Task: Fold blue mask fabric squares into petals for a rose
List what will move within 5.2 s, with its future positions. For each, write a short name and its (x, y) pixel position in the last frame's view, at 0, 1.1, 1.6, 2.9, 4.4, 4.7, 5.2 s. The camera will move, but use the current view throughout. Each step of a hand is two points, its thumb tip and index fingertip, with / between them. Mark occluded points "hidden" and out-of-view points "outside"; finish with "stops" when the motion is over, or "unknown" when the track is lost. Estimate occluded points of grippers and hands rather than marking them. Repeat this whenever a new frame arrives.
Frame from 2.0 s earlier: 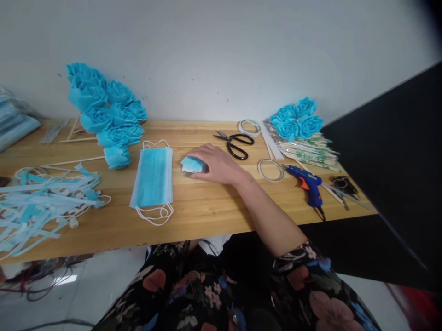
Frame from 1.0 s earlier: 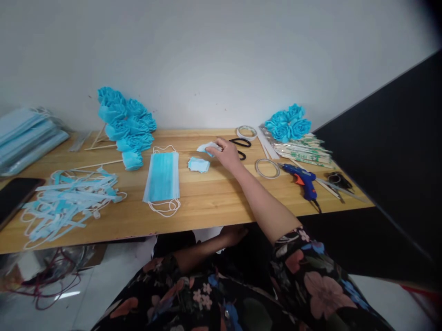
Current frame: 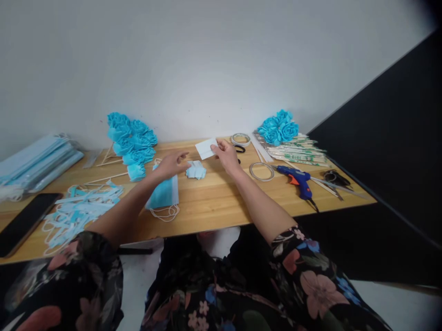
stack of light blue mask fabric squares: (207, 148) (193, 167) (177, 151) (197, 158) (193, 159) (188, 155) (178, 152)
left hand: (190, 165)/(189, 155) (193, 155)/(192, 161) (177, 148)/(175, 147) (194, 155)/(196, 160) (190, 153)/(196, 156) (186, 152)/(188, 153) (176, 149)/(177, 148)
right hand: (210, 144)/(211, 144) (196, 160)/(196, 162) (195, 164)/(192, 162) (197, 156)/(201, 159) (197, 156)/(198, 150) (197, 158)/(196, 151) (197, 170)/(195, 167)

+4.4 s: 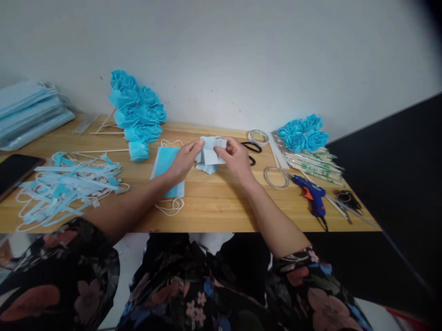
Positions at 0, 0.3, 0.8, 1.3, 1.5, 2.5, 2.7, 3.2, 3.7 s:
stack of light blue mask fabric squares: (209, 150) (204, 144) (191, 138) (203, 144) (207, 149) (191, 137) (193, 137) (196, 138) (196, 140)
light blue mask fabric square: hidden (207, 166) (205, 165) (213, 154) (213, 153) hidden hidden hidden hidden
light blue mask fabric square: hidden hidden hidden hidden hidden (210, 161) (217, 150) (198, 145) hidden
left hand: (209, 143)/(212, 147) (203, 140)/(202, 141) (190, 133)/(190, 133) (206, 143)/(207, 146) (208, 141)/(212, 149) (190, 132)/(191, 133) (191, 132)/(193, 134) (196, 134)/(200, 137) (196, 135)/(197, 135)
right hand: (214, 148)/(215, 141) (213, 150)/(212, 141) (208, 163)/(206, 158) (211, 152)/(211, 145) (211, 151)/(211, 138) (211, 156)/(213, 156) (218, 147)/(221, 146) (196, 141)/(198, 133) (203, 136)/(203, 128)

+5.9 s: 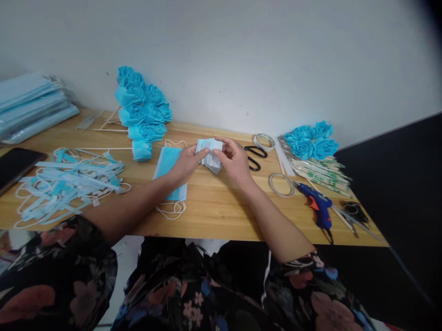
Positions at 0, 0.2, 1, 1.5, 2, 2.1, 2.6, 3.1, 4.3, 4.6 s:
stack of light blue mask fabric squares: (209, 150) (209, 150) (211, 152) (196, 139) (194, 138) (195, 139) (207, 151) (213, 153) (211, 148) (211, 149)
light blue mask fabric square: (215, 169) (215, 169) (215, 169) (215, 169) (217, 161) (217, 169) (217, 159) hidden hidden hidden
left hand: (212, 149)/(214, 149) (212, 147)/(214, 147) (218, 152)/(218, 150) (200, 136)/(198, 137) (196, 136)/(194, 137) (197, 136)/(196, 139) (209, 141)/(218, 147) (218, 157)/(220, 151) (209, 144)/(206, 150) (209, 145)/(205, 151)
right hand: (214, 150)/(214, 139) (217, 150)/(217, 140) (218, 149)/(220, 149) (227, 145)/(226, 147) (218, 158)/(221, 157) (217, 156)/(220, 153) (221, 146)/(219, 141) (224, 143)/(223, 133) (217, 146)/(215, 150) (211, 152)/(210, 150)

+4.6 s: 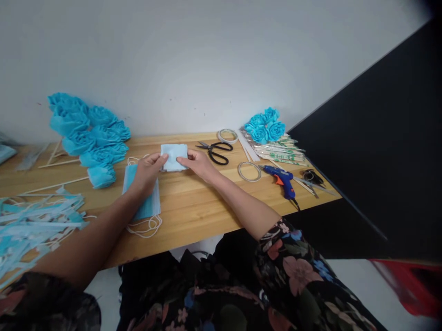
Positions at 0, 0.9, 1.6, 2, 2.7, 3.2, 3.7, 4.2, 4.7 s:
left hand: (170, 154)/(169, 161) (170, 154)/(171, 161) (172, 156)/(172, 156) (171, 156)/(174, 159) (171, 155)/(174, 162) (157, 145)/(175, 153) (157, 145)/(174, 153) (167, 151)/(173, 154) (173, 159)/(168, 143)
right hand: (174, 160)/(175, 158) (176, 155)/(179, 159) (178, 156)/(180, 158) (179, 155)/(179, 152) (180, 154)/(181, 151) (182, 152)/(184, 156) (183, 152)/(184, 155) (182, 154)/(183, 157) (179, 156)/(181, 155)

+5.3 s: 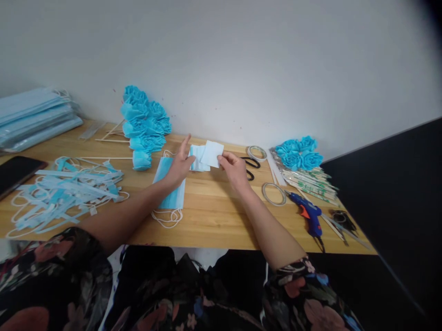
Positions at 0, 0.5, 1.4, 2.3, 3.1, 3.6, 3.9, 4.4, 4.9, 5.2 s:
stack of light blue mask fabric squares: (199, 158) (200, 168) (202, 166) (203, 168) (201, 158) (205, 162) (205, 160) (204, 157) (199, 155) (198, 153)
light blue mask fabric square: (213, 154) (221, 150) (211, 161) (208, 166) (216, 172) stops
light blue mask fabric square: hidden hidden hidden hidden hidden hidden hidden (207, 161) (219, 156) (216, 168)
left hand: (197, 158)/(194, 134) (198, 160)/(203, 160) (205, 157)/(201, 164) (207, 158)/(200, 169) (202, 157)/(201, 142) (206, 161)/(206, 142) (203, 156)/(203, 141) (197, 159)/(207, 154) (194, 155)/(202, 154) (192, 153)/(199, 151)

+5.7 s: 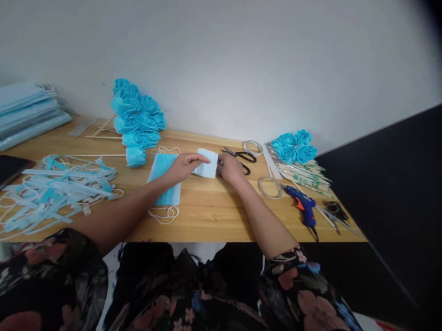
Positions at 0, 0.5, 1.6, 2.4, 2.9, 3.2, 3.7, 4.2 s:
stack of light blue mask fabric squares: (206, 163) (210, 169) (191, 149) (192, 150) (190, 148) (190, 147) (205, 158) (202, 154)
light blue mask fabric square: (211, 167) (211, 167) (211, 167) (211, 167) (206, 165) (213, 157) (209, 157) (208, 156)
light blue mask fabric square: (217, 164) (223, 165) (218, 155) (220, 153) hidden hidden hidden hidden
left hand: (200, 161)/(207, 164) (204, 171)/(212, 174) (186, 149)/(191, 148) (186, 148)/(191, 149) (184, 148)/(190, 148) (184, 148)/(191, 147) (206, 155)/(205, 156) (203, 154)/(200, 156)
right hand: (217, 164)/(213, 163) (225, 159)/(225, 158) (220, 149)/(222, 141) (225, 147)/(228, 145) (213, 164)/(215, 164) (216, 155)/(217, 150) (209, 157)/(209, 140) (205, 157)/(204, 146)

